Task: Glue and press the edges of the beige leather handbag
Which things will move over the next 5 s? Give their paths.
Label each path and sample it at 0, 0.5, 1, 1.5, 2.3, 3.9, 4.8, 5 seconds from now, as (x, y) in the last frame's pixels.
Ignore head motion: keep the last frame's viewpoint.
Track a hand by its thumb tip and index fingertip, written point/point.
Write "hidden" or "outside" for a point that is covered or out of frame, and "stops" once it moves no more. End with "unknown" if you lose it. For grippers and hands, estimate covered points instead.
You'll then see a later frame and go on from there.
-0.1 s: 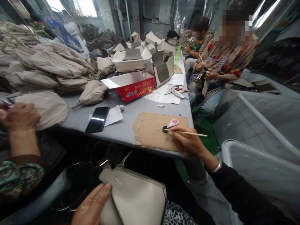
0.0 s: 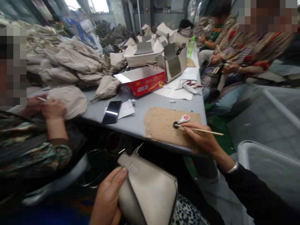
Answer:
beige leather handbag: (149, 190) (152, 200) (155, 208) (155, 208) (155, 211) (148, 188) (159, 198) (159, 198)
thin wooden stick: (200, 129) (210, 131) (169, 160) (168, 163) (171, 173) (199, 131) (191, 160) (190, 158)
left hand: (133, 167)/(131, 168) (127, 172)/(130, 170) (132, 176)/(135, 174) (131, 177)/(134, 174) (130, 177)/(131, 182) (128, 170)/(123, 168) (142, 166)/(142, 169) (142, 167)/(143, 170)
right hand: (187, 129)/(183, 127) (192, 129)/(192, 129) (154, 167)/(152, 168) (153, 171)/(149, 170) (153, 180)/(147, 186) (187, 128)/(184, 127) (169, 161)/(165, 160) (168, 160)/(164, 158)

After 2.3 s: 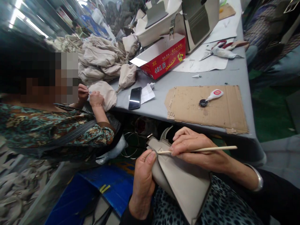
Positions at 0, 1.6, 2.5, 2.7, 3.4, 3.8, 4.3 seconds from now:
beige leather handbag: (182, 179) (174, 161) (185, 169) stops
thin wooden stick: (197, 150) (233, 107) (222, 137) (221, 136) (221, 132) (208, 132) (207, 132)
left hand: (156, 151)/(158, 155) (154, 146)/(150, 145) (166, 143)/(167, 146) (166, 144)/(168, 147) stops
right hand: (178, 155)/(173, 159) (216, 105)/(211, 104) (194, 139)/(189, 137) (193, 138)/(188, 136) (196, 136)/(193, 136) (191, 136)/(189, 138) (190, 136)/(189, 139)

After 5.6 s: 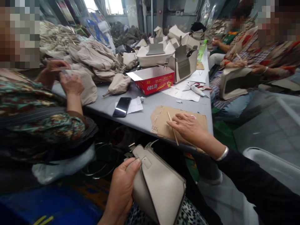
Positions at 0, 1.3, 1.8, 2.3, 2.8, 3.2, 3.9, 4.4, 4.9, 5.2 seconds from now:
beige leather handbag: (158, 184) (147, 224) (150, 224) (153, 224) (158, 215) (158, 207) (159, 204) (158, 205) (157, 205) (156, 206)
left hand: (143, 159)/(142, 162) (144, 178)/(144, 183) (147, 179)/(147, 185) (145, 180)/(142, 188) (151, 174)/(151, 176) (149, 169)/(144, 179) (152, 164)/(149, 172) (151, 164)/(148, 173) (149, 166)/(147, 171) (148, 166)/(147, 173)
right hand: (174, 127)/(169, 126) (154, 180)/(155, 182) (152, 182)/(155, 180) (149, 182)/(152, 181) (154, 172)/(156, 177) (153, 163)/(156, 173) (155, 159)/(157, 169) (154, 160)/(157, 169) (153, 160)/(156, 170) (152, 160)/(155, 170)

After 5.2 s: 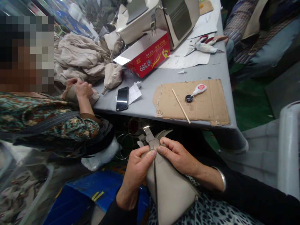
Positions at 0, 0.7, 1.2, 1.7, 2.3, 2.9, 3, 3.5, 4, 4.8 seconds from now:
beige leather handbag: (169, 185) (167, 190) (165, 193) (165, 191) (165, 190) (166, 186) (166, 185) (165, 188) (137, 194) outside
left hand: (156, 151)/(157, 156) (154, 155)/(156, 161) (153, 157)/(151, 167) (153, 155)/(152, 164) (153, 154)/(152, 163) (141, 153)/(150, 148) (142, 151)/(151, 149) (133, 160)/(136, 164) (92, 181)/(99, 188) unknown
right hand: (156, 147)/(164, 154) (155, 153)/(163, 156) (153, 153)/(161, 158) (153, 152)/(162, 157) (152, 151)/(163, 155) (157, 149)/(164, 151) (157, 150)/(164, 151) (161, 154)/(168, 156) (154, 149)/(151, 139) (86, 200)/(88, 201)

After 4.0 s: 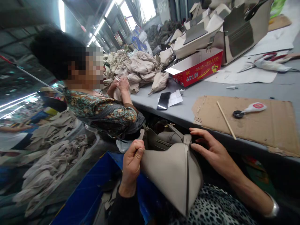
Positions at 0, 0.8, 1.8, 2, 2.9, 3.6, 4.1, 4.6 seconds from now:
beige leather handbag: (172, 174) (148, 181) (204, 197) (199, 190) hidden hidden hidden (199, 156)
thin wooden stick: (226, 120) (226, 120) (226, 120) (226, 120) (226, 120) (250, 116) (279, 122) (278, 122)
right hand: (193, 145)/(190, 137) (142, 156)/(141, 158) (183, 155)/(183, 152) (184, 151)/(185, 154) (212, 141)/(210, 122) (258, 124)/(249, 115) (293, 125)/(282, 121) (267, 117)/(261, 116)

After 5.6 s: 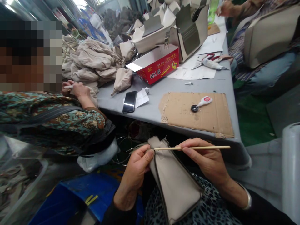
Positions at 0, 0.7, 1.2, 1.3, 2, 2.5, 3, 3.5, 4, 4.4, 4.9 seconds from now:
beige leather handbag: (173, 180) (173, 185) (174, 185) (174, 185) (173, 179) (176, 170) (177, 170) (185, 169) (186, 170) (186, 171) (183, 172)
thin wooden stick: (192, 148) (188, 149) (191, 153) (191, 156) (221, 152) (230, 117) (223, 112) (221, 126) (215, 129) (215, 129) (202, 133)
left hand: (156, 149)/(155, 155) (155, 152)/(152, 159) (157, 151)/(152, 159) (157, 151)/(152, 158) (155, 148)/(152, 154) (161, 147)/(157, 151) (162, 143)/(160, 147) (167, 140)/(166, 147) stops
right hand: (183, 149)/(181, 148) (180, 152)/(178, 150) (184, 157)/(180, 158) (185, 160)/(180, 161) (206, 151)/(201, 146) (220, 114)/(216, 113) (212, 111)/(209, 111) (208, 126)/(204, 127) (200, 132)/(196, 133) (201, 132)/(197, 133) (195, 134)/(191, 136)

